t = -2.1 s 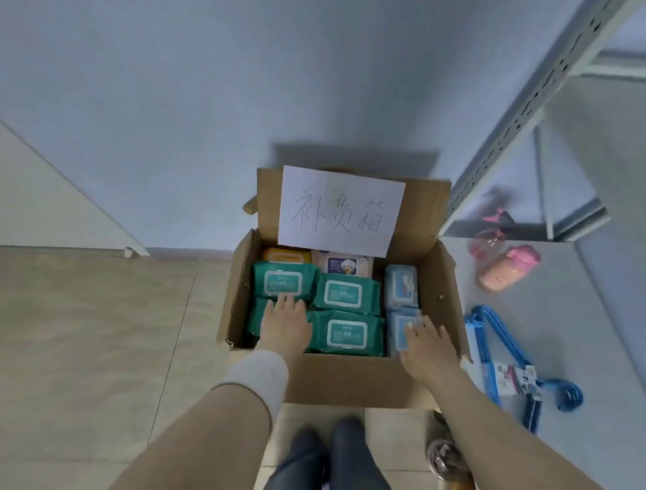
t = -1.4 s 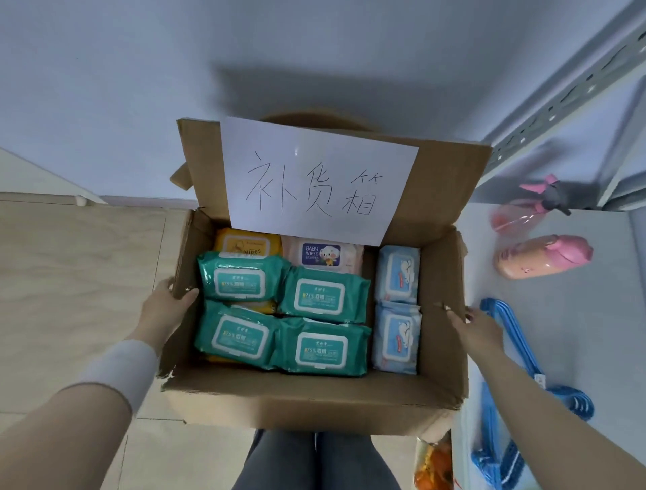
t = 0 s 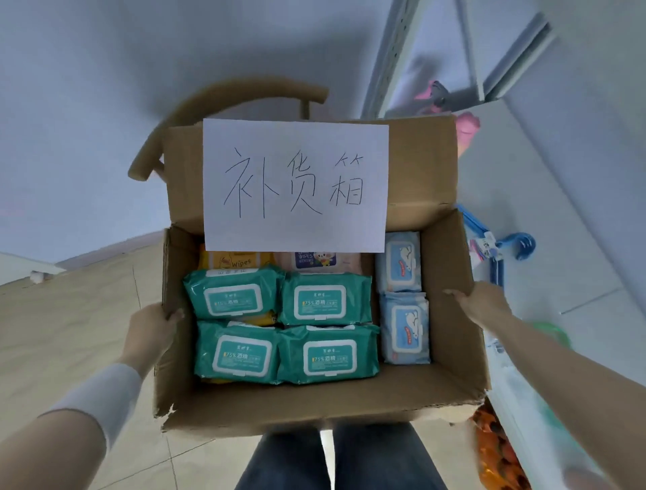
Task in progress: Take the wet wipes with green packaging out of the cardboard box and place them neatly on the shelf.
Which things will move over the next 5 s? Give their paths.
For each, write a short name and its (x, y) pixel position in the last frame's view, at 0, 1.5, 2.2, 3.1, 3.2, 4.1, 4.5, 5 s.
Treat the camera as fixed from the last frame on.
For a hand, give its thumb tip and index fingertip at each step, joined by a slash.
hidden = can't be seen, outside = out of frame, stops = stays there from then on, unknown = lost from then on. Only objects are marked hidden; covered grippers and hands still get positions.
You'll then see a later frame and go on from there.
cardboard box with paper sign: (321, 298) outside outside outside outside outside stops
green wet wipes pack: (325, 300) (325, 300) (325, 300) (325, 300) (325, 300) (325, 300) outside outside
green wet wipes pack: (329, 355) (329, 355) (329, 355) (329, 355) (329, 355) (329, 355) outside outside
left hand: (178, 311)/(169, 324) outside outside outside outside outside outside outside
right hand: (447, 287)/(466, 307) outside outside outside outside outside outside outside

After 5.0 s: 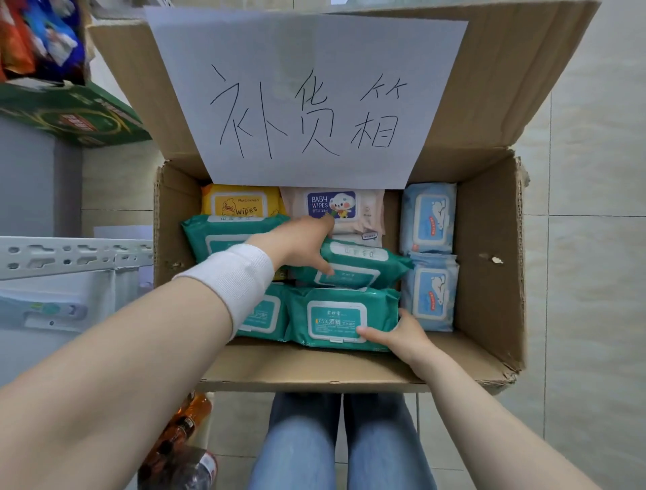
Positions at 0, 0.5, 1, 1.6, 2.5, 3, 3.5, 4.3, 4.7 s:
green wet wipes pack: (348, 265) (279, 249) hidden hidden hidden hidden hidden hidden hidden
green wet wipes pack: (343, 319) (400, 296) (278, 235) hidden hidden hidden hidden hidden hidden
left hand: (332, 272)/(327, 238) (228, 304)/(179, 266) unknown
right hand: (355, 335)/(373, 314) (424, 392)/(432, 353) unknown

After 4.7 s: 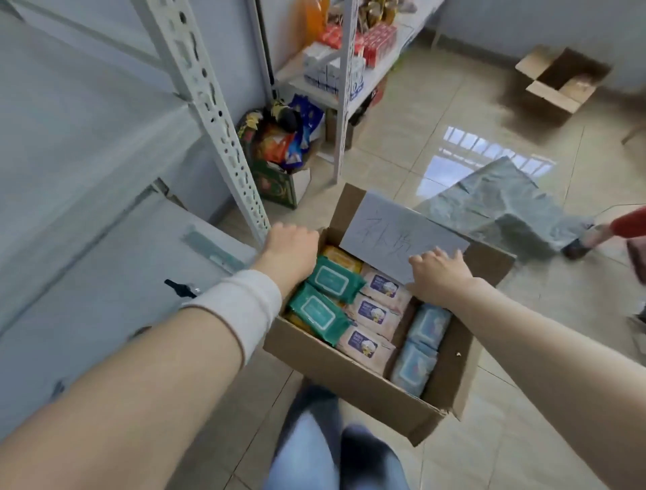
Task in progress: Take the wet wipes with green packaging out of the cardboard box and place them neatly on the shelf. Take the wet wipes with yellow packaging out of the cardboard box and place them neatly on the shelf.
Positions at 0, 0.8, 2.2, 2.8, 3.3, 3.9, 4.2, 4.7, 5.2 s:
green wet wipes pack: (333, 280) (337, 285) outside outside outside outside outside stops
green wet wipes pack: (319, 312) (318, 310) (199, 229) outside outside outside outside stops
left hand: (313, 246)/(311, 235) (322, 276)/(330, 258) outside outside outside outside outside (182, 192)/(174, 152) (343, 283)/(333, 263)
right hand: (406, 278)/(413, 260) (320, 326)/(328, 329) (252, 254)/(237, 237) outside outside outside outside (224, 191)/(213, 127) (408, 317)/(414, 288)

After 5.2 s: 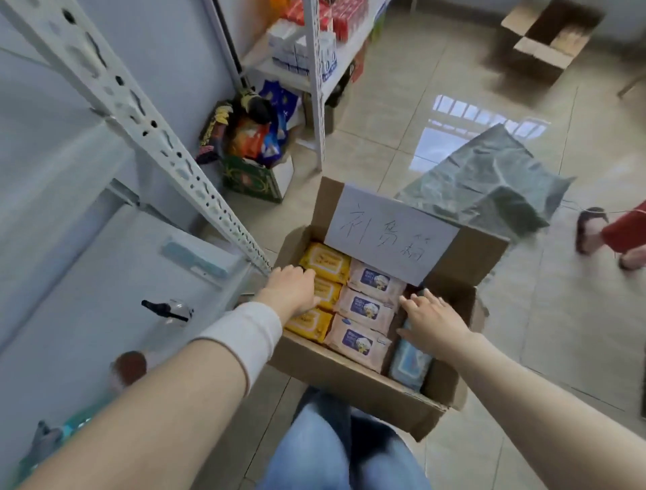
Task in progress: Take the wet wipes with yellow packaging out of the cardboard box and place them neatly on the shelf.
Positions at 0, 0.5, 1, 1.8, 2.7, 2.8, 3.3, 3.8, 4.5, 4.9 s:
yellow baby wipes pack: (327, 263) (327, 263) (334, 267) (303, 259) hidden hidden outside outside outside outside
yellow baby wipes pack: (322, 291) (322, 291) (317, 293) (321, 292) outside outside outside outside outside outside
left hand: (321, 295)/(311, 271) (319, 273)/(308, 258) (330, 259)/(317, 257) (298, 256)/(288, 253) unknown
right hand: (394, 324)/(399, 290) (324, 305)/(332, 297) (318, 293)/(330, 297) (317, 289)/(326, 295) outside outside outside outside outside outside

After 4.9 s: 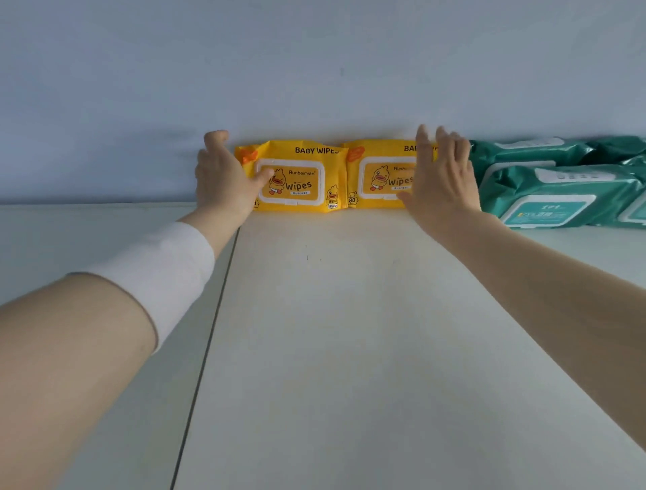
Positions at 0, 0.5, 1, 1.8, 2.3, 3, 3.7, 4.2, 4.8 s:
yellow baby wipes pack: (291, 178) (292, 164) stops
yellow baby wipes pack: (394, 176) (396, 161) stops
yellow baby wipes pack: outside outside outside outside outside outside hidden hidden (260, 282)
yellow baby wipes pack: outside outside outside outside outside outside hidden hidden (483, 278)
left hand: (268, 167)/(224, 132) (423, 334)/(418, 298) unknown
right hand: (402, 185)/(426, 121) (560, 398)/(576, 340) unknown

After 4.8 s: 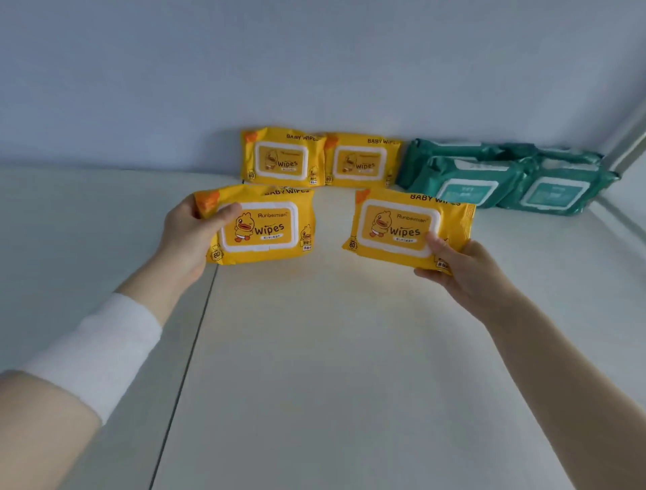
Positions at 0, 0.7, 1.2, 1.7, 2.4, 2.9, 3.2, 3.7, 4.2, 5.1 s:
yellow baby wipes pack: (257, 225) (281, 175) stops
yellow baby wipes pack: (409, 228) (366, 176) stops
left hand: (239, 206)/(231, 197) (271, 164)/(252, 142) (317, 218)/(319, 183) outside/(580, 415) outside outside outside outside outside outside/(329, 403)
right hand: (428, 231)/(421, 229) (377, 181)/(402, 142) (381, 225)/(389, 187) outside outside outside outside outside outside outside

